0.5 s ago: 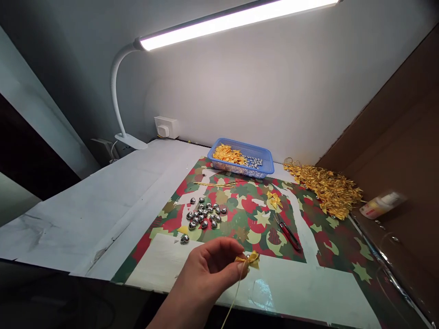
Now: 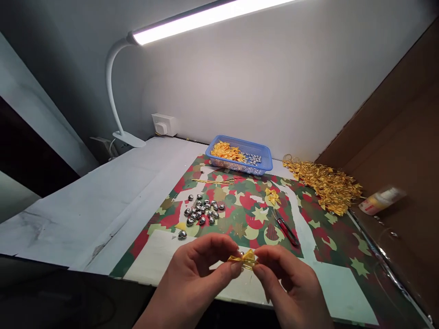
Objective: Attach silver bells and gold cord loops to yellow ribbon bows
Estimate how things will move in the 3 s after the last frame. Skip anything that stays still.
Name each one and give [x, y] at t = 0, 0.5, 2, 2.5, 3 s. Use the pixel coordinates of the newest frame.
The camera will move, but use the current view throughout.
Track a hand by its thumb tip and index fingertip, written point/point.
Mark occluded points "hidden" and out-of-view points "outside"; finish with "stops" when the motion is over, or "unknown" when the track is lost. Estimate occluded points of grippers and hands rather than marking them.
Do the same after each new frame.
yellow ribbon bow with silver bell and gold cord: [246, 260] [242, 254] [247, 272] [254, 286] [251, 286]
left hand: [245, 259]/[242, 255] [239, 258]/[239, 253] [250, 267]/[239, 260] [250, 283]/[246, 284] [253, 284]/[250, 277]

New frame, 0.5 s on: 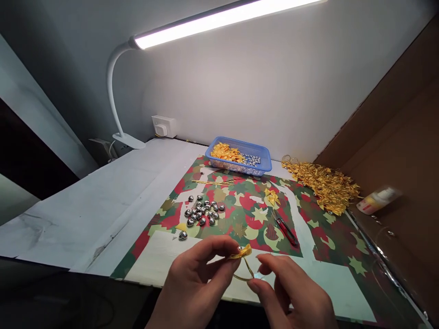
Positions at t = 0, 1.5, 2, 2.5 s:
yellow ribbon bow with silver bell and gold cord: [243, 253] [248, 270] [255, 284] [252, 284]
left hand: [241, 257]/[240, 252] [251, 266]/[240, 259] [251, 281]/[247, 282] [254, 282]/[251, 275]

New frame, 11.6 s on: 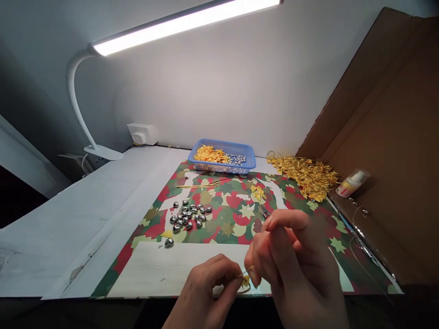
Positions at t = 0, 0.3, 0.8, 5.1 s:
yellow ribbon bow with silver bell and gold cord: [244, 281] [242, 275] [244, 263] hidden
left hand: [241, 278]/[240, 296] [248, 285]/[247, 277] [247, 262]/[248, 259] unknown
right hand: [286, 227]/[269, 229] [269, 257]/[259, 262] [262, 249]/[255, 260] [265, 235]/[262, 239]

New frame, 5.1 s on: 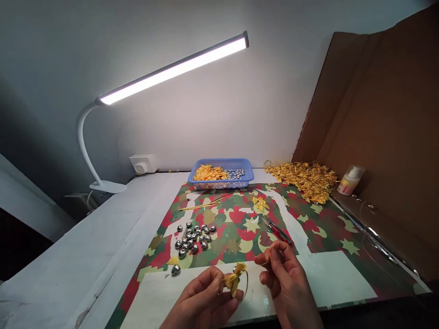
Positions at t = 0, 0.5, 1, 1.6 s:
right hand: [272, 245]/[270, 251] [268, 247]/[259, 257] [266, 261]/[258, 272] [263, 251]/[260, 264]

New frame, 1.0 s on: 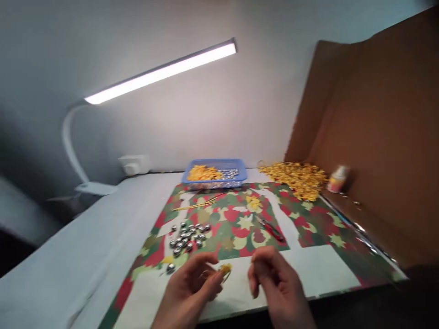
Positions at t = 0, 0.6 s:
right hand: [257, 258]/[250, 270] [255, 248]/[252, 262]

